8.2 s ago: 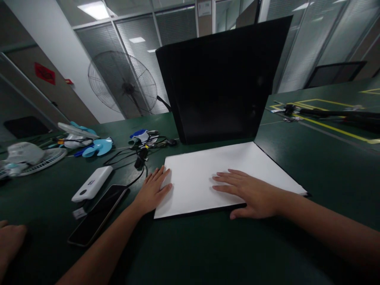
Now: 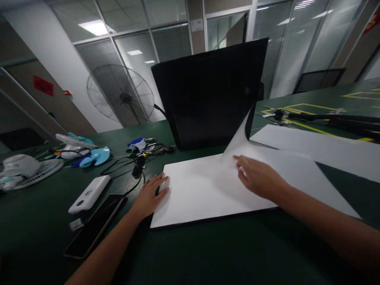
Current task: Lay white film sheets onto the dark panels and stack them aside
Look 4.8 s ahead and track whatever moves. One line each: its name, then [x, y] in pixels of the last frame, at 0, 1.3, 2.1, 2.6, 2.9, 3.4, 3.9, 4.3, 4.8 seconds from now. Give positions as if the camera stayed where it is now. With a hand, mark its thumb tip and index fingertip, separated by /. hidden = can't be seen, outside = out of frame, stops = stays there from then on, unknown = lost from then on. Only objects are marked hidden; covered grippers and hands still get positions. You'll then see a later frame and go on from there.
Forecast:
translucent film sheet: [282, 170] [218, 186] [217, 186] hidden hidden hidden hidden hidden hidden
translucent film sheet: [321, 148] [321, 148] [327, 168] [222, 188] [219, 184] [231, 185] [223, 184] [222, 185] [217, 185]
left hand: [168, 189]/[168, 179] [165, 187]/[170, 179] [164, 187]/[168, 179] [162, 190]/[166, 178] [159, 181]/[166, 176] [161, 182]/[168, 179] [152, 185]/[166, 180] [160, 184]/[164, 174] [153, 191]/[161, 170]
right hand: [239, 171]/[235, 164] [237, 173]/[231, 163] [283, 150]/[289, 151] [216, 221]/[209, 207] [217, 224]/[207, 204] [218, 223]/[205, 200] [217, 232]/[200, 200] [216, 233]/[199, 200] [214, 233]/[199, 196]

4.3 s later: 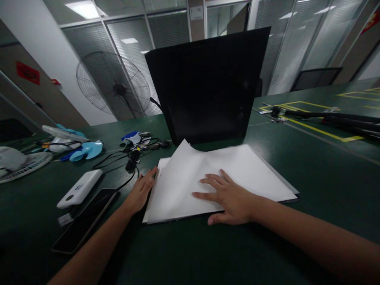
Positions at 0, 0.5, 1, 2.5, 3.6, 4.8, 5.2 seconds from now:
dark flat panel: hidden hidden hidden [217, 176] hidden [218, 188] [218, 188]
translucent film sheet: [217, 180] [211, 180] [211, 180] [215, 170] hidden [290, 152] [290, 152]
left hand: [153, 179]/[158, 169] [145, 185]/[155, 164] [165, 186]/[166, 185] [160, 186]/[164, 170] [163, 184]/[160, 164] [162, 188]/[168, 178] [165, 187]/[169, 181]
right hand: [209, 228]/[193, 195] [207, 228]/[193, 191] [209, 220]/[195, 191] [223, 197]/[216, 192] unknown

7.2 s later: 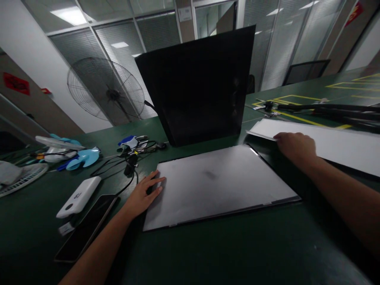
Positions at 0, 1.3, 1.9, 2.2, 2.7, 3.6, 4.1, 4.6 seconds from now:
translucent film sheet: hidden hidden hidden [308, 156] [228, 180] [215, 184] stops
opaque white film sheet: hidden [302, 144] [302, 144] [302, 144] [302, 144] [302, 144] [326, 149] [308, 151]
translucent film sheet: [318, 142] [215, 183] [213, 184] [213, 184] hidden hidden hidden hidden
right hand: [277, 140]/[276, 138] [236, 160]/[236, 156] [270, 145]/[273, 146] [255, 152]/[259, 153] [216, 229]/[199, 205] [266, 147]/[269, 142] [280, 137]/[282, 139] [260, 144]/[261, 142]

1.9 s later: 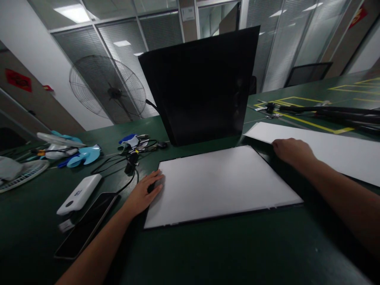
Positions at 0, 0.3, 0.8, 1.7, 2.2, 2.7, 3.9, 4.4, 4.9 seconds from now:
translucent film sheet: hidden [311, 158] [230, 181] [216, 184] [216, 184] [216, 184] hidden hidden hidden
opaque white film sheet: [318, 147] [318, 147] [318, 147] [318, 147] [331, 151] [313, 152] [214, 179] [209, 180] [215, 179]
left hand: [163, 185]/[164, 177] [163, 185]/[164, 176] [164, 187]/[162, 173] [166, 190]/[167, 176] [165, 192]/[168, 178] [165, 193]/[167, 179] [161, 191]/[167, 177] [164, 192]/[167, 177] [160, 186]/[167, 177]
right hand: [272, 146]/[275, 148] [257, 153]/[261, 155] [218, 230]/[201, 205] [268, 148]/[271, 144] [283, 138]/[284, 141] [263, 145]/[264, 143] [251, 160]/[262, 166] [230, 180]/[235, 170] [219, 219]/[212, 210]

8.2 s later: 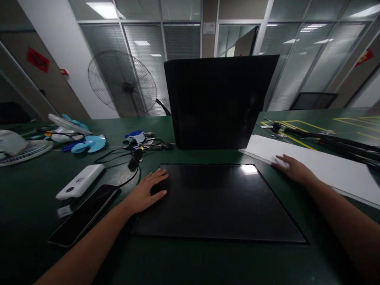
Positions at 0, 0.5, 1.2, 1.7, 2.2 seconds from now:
opaque white film sheet: [309, 164] [318, 166] [264, 188] [217, 197] [215, 195]
right hand: [273, 161]/[274, 156] [290, 165]/[295, 167] [237, 204]/[224, 198] [223, 208]/[212, 191] unknown

